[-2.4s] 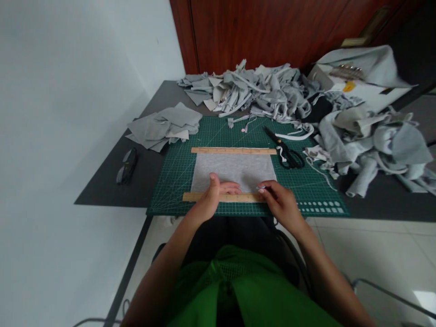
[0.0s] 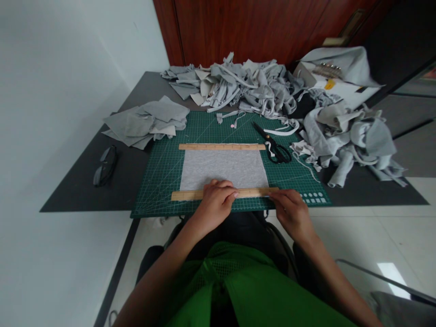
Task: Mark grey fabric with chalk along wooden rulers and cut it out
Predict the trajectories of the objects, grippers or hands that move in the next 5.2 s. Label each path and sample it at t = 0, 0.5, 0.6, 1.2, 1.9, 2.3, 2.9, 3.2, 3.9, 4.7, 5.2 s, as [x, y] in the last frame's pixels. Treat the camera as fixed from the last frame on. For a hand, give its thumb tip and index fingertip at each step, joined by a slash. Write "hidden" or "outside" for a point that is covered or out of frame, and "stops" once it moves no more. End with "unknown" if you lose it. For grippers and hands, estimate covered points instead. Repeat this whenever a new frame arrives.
left hand: [236, 193]/[240, 200] [236, 193]/[240, 199] [236, 194]/[240, 199] [235, 192]/[239, 200] [234, 193]/[238, 201] [232, 188]/[236, 195] [215, 180]/[234, 188] [210, 180]/[235, 188] [207, 180]/[235, 187] stops
right hand: [276, 200]/[266, 196] [278, 202]/[266, 197] [278, 201]/[267, 197] [265, 199]/[255, 196] [259, 199]/[252, 198] [252, 200]/[242, 199] [237, 199]/[227, 197] [236, 200]/[226, 197] [224, 200]/[214, 199] [227, 202]/[213, 200] [224, 203]/[218, 203]

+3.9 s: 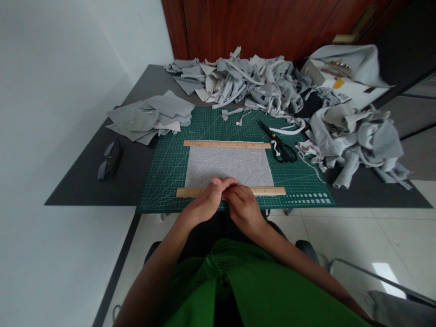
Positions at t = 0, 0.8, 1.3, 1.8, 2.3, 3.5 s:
right hand: [230, 197]/[219, 197] [232, 200]/[218, 198] [230, 201]/[223, 200] [251, 199]/[238, 198] [230, 198]/[221, 198] [275, 202]/[259, 197]

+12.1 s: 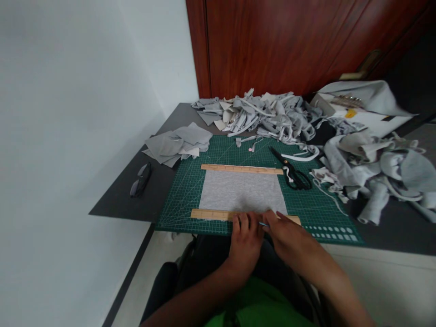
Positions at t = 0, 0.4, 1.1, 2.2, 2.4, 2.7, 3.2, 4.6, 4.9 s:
light blue tailor's chalk: [263, 223] hidden hidden hidden hidden hidden hidden [255, 241] [263, 202]
left hand: [258, 230]/[258, 217] [254, 239]/[255, 218] [240, 220]/[252, 229] [265, 187]/[261, 174] [266, 187]/[256, 172] [268, 191]/[250, 170] [262, 190]/[251, 177] [219, 175]/[222, 169] [219, 175]/[222, 169]
right hand: [275, 229]/[261, 228] [279, 236]/[252, 221] [253, 238]/[244, 223] [245, 235]/[242, 236] [249, 235]/[247, 239] [254, 237]/[251, 240] [257, 243]/[253, 244] [261, 239]/[252, 231] [266, 203]/[267, 204]

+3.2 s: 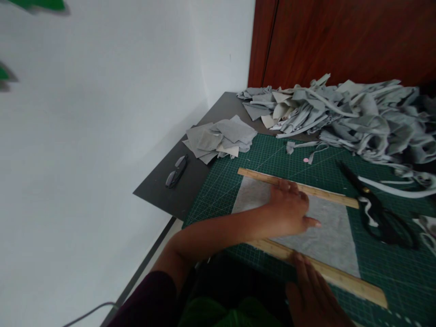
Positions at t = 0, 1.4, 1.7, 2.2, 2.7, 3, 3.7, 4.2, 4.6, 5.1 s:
light blue tailor's chalk: hidden [302, 295] [322, 242] [320, 237] stops
left hand: [322, 222]/[303, 197] [259, 182]/[263, 175] [259, 182]/[263, 175] [259, 182]/[263, 176] [259, 182]/[263, 176] [259, 182]/[264, 175] [259, 182]/[264, 175] [259, 181]/[261, 174] [258, 180]/[261, 173] [296, 188]/[298, 185]
right hand: [298, 292]/[290, 286] [313, 299]/[297, 277] [329, 248]/[326, 244] [277, 256]/[266, 244] [283, 257]/[265, 245] [284, 258]/[265, 247] [280, 256]/[266, 247] stops

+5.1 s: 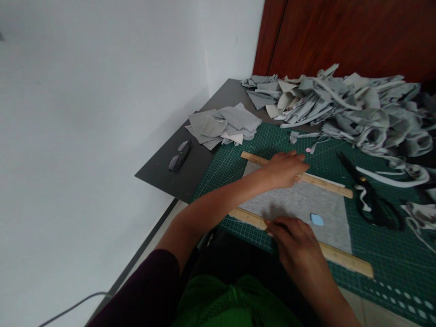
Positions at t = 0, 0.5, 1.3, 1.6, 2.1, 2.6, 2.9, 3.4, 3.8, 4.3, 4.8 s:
wooden ruler: [294, 174] [293, 178] [292, 176] [290, 173] [284, 168] [286, 167] [287, 168] [289, 167] stops
left hand: [296, 175]/[298, 172] [300, 178]/[301, 178] [321, 194]/[309, 171] [306, 178]/[300, 163] [310, 190]/[303, 184] [315, 197]/[311, 175] [316, 194]/[310, 174] [318, 199]/[306, 172] [319, 201]/[307, 171] stops

